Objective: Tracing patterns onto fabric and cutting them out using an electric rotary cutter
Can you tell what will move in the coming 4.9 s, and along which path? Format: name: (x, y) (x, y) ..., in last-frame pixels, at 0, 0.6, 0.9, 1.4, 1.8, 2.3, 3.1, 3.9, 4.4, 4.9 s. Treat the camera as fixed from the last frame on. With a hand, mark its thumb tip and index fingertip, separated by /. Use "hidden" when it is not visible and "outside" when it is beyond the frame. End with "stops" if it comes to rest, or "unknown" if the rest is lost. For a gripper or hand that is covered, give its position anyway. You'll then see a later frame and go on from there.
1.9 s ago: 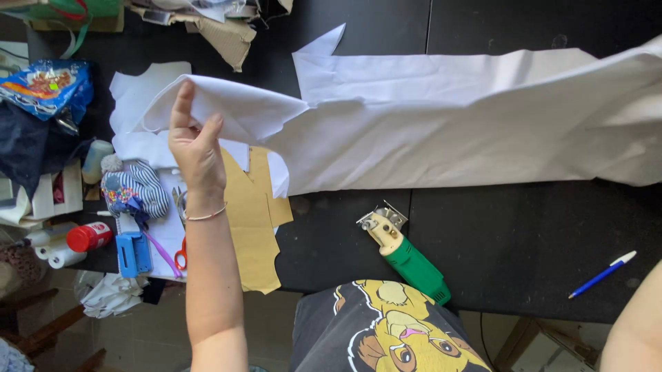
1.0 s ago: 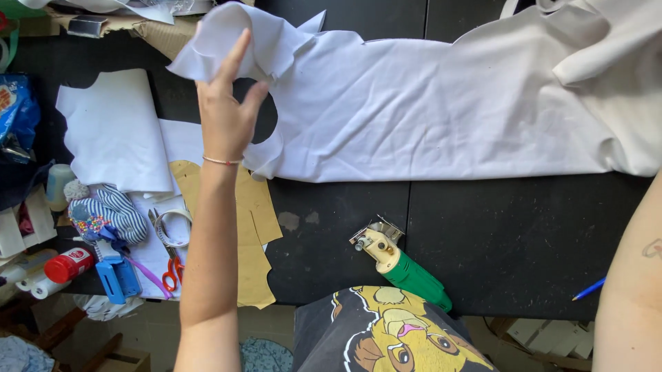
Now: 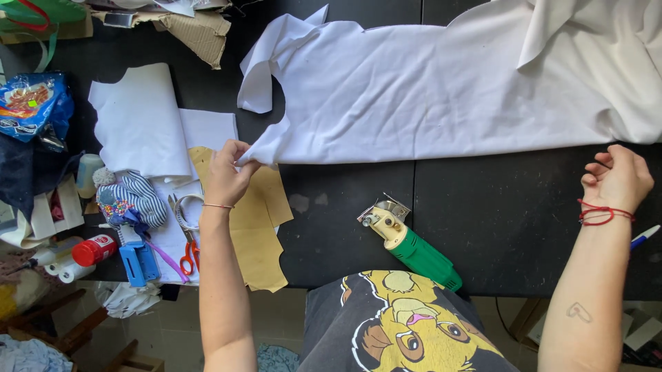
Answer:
blue pen with white cap: (641, 239) (641, 239) (641, 239) (641, 239) (641, 239) (643, 243) (593, 235) (492, 237) (492, 242) (481, 240)
left hand: (257, 160)/(250, 155) (390, 129)/(374, 96) (318, 121)/(294, 97) (362, 75)/(351, 41) (361, 121)/(364, 92) (317, 195)/(309, 175) (244, 257)/(240, 236) (260, 255)/(254, 239) (258, 250)/(256, 239) (251, 260)/(257, 258)
right hand: (609, 149)/(611, 152) (428, 112)/(440, 83) (490, 106)/(515, 79) (488, 108)/(512, 80) (488, 111)/(512, 84) (618, 222)/outside (600, 221)/(610, 211) (499, 223)/(509, 210) (497, 228)/(505, 214) (491, 225)/(497, 210)

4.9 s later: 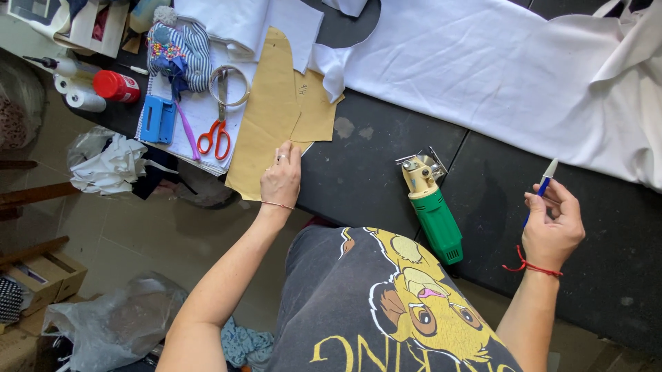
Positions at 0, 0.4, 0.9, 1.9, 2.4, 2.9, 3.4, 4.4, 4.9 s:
blue pen with white cap: (542, 188) (538, 188) (542, 193) (531, 142) (614, 95) outside outside (552, 104) (554, 103)
brown paper bodysuit pattern: (339, 99) (338, 100) (320, 147) (469, 53) (520, 61) (575, 30) (467, 33) (463, 54) (458, 61)
left hand: (287, 156)/(293, 156) (287, 161)/(283, 167) (294, 170)/(291, 169) (429, 98)/(439, 88) (433, 98)/(426, 94) (452, 45)/outside (407, 32)/(414, 7) (402, 59)/(399, 45) (425, 55)/(431, 48)
right hand: (536, 194)/(551, 180) (534, 193)/(548, 178) (541, 194)/(554, 181) (524, 121)/(533, 121) (592, 91)/(604, 95) outside outside (522, 100)/(532, 101) (522, 99)/(531, 100)

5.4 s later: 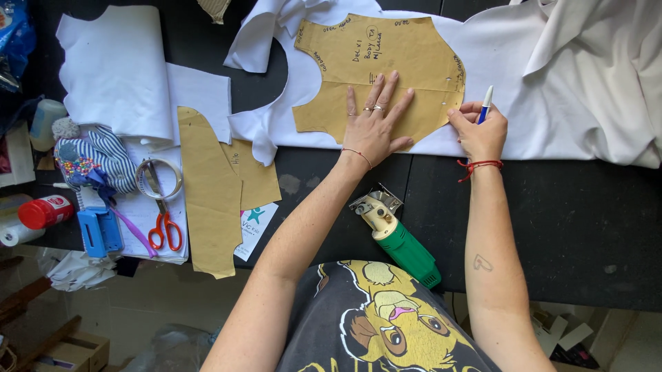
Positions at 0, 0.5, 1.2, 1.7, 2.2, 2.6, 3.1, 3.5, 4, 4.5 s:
blue pen with white cap: (482, 115) (431, 133) (470, 115) (471, 115) (469, 115) (470, 115) (508, 139) (605, 249) (518, 213) (426, 164)
brown paper bodysuit pattern: (381, 83) (372, 82) (386, 86) (387, 86) (383, 86) (383, 85) (420, 97) (536, 186) (513, 212) (513, 212)
brown paper sleeve pattern: (258, 178) (258, 178) (258, 178) (258, 178) (258, 178) (258, 178) (258, 178) (258, 178) (232, 168) (368, 198)
left hand: (410, 141)/(412, 92) (409, 132)/(414, 91) (410, 135)/(411, 94) (330, 120)/(309, 86) (327, 120)/(305, 87) (325, 120)/(305, 87) (307, 145)/(301, 123) (257, 200)/(241, 183) (250, 195)/(256, 167) (317, 213)/(336, 213)
right hand: (454, 113)/(464, 111) (427, 120)/(428, 111) (454, 111)/(469, 96) (451, 109)/(464, 96) (450, 112)/(466, 96) (450, 111)/(465, 96) (493, 137)/(501, 133) (585, 238)/(598, 242) (500, 206)/(510, 197) (457, 152)/(411, 148)

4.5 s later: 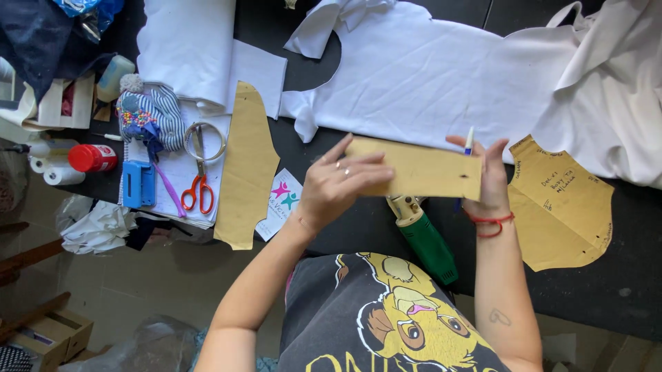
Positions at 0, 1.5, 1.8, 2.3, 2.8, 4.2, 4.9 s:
blue pen with white cap: (468, 150) (439, 142) (570, 194) (606, 245) (611, 269) (548, 92) (519, 92)
brown paper bodysuit pattern: (553, 210) (553, 210) (553, 210) (538, 211) (537, 215) (489, 107) (430, 88)
brown paper sleeve pattern: (414, 170) (398, 119) (291, 117) (239, 140) stops
left hand: (373, 169)/(391, 169) (364, 111)/(331, 81) (266, 130)/(255, 121) (330, 144)/(338, 125) (392, 95)/(372, 62) (355, 70)/(342, 52) (362, 10)/(361, 13)
right hand: (501, 137)/(453, 137) (426, 148)/(424, 140) (536, 192)/(563, 179) (566, 233)/(601, 242) (582, 244)/(608, 257) (522, 121)/(533, 121) (500, 92)/(515, 93)

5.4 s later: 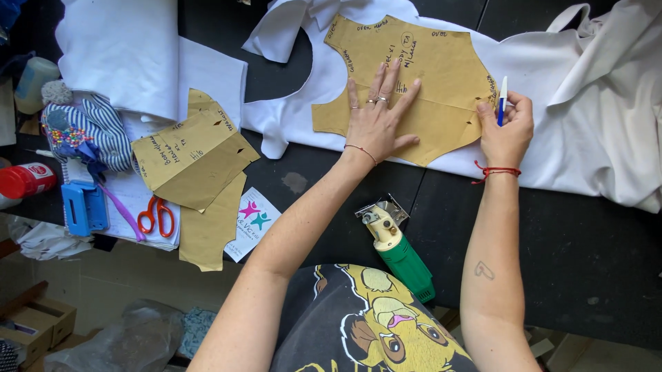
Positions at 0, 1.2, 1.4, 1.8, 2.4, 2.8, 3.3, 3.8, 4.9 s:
blue pen with white cap: (502, 109) (506, 115) (505, 115) (505, 115) (487, 102) (321, 84) (330, 68) (359, 64) (331, 7)
left hand: (417, 142)/(419, 81) (419, 144)/(412, 86) (412, 132)/(399, 78) (424, 136)/(431, 75) (410, 139)/(407, 94) (394, 146)/(382, 120) (391, 145)/(381, 119) (389, 143)/(382, 113) (392, 125)/(378, 92)
right hand: (483, 105)/(502, 98) (485, 110)/(494, 101) (485, 109)/(493, 100) (485, 111)/(492, 101) (498, 90)/(466, 95) (310, 102)/(308, 100) (312, 81)/(313, 77) (340, 76)/(340, 73) (322, 10)/(325, 7)

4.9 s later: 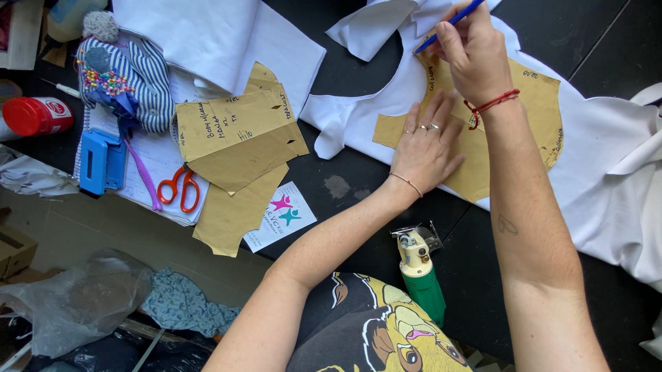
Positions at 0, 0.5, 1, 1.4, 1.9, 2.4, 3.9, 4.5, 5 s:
blue pen with white cap: (453, 23) (497, 9) (500, 45) (542, 53) (594, 90) (597, 132) (493, 192) (521, 214) (435, 164)
left hand: (460, 156)/(459, 121) (465, 141)/(463, 69) (467, 130)/(463, 57) (467, 139)/(468, 65) (468, 140)/(476, 63) (504, 159)/(534, 132) (434, 149)/(437, 148) (417, 166)/(427, 154) (392, 138)/(413, 139)
right hand: (442, 23)/(446, 21) (469, 13)/(471, 13) (482, 39)/(480, 36) (521, 46)/(520, 44) (579, 78)/(576, 78) (596, 117)/(594, 113) (471, 187)/(470, 180) (491, 205)/(490, 198) (415, 162)/(411, 159)

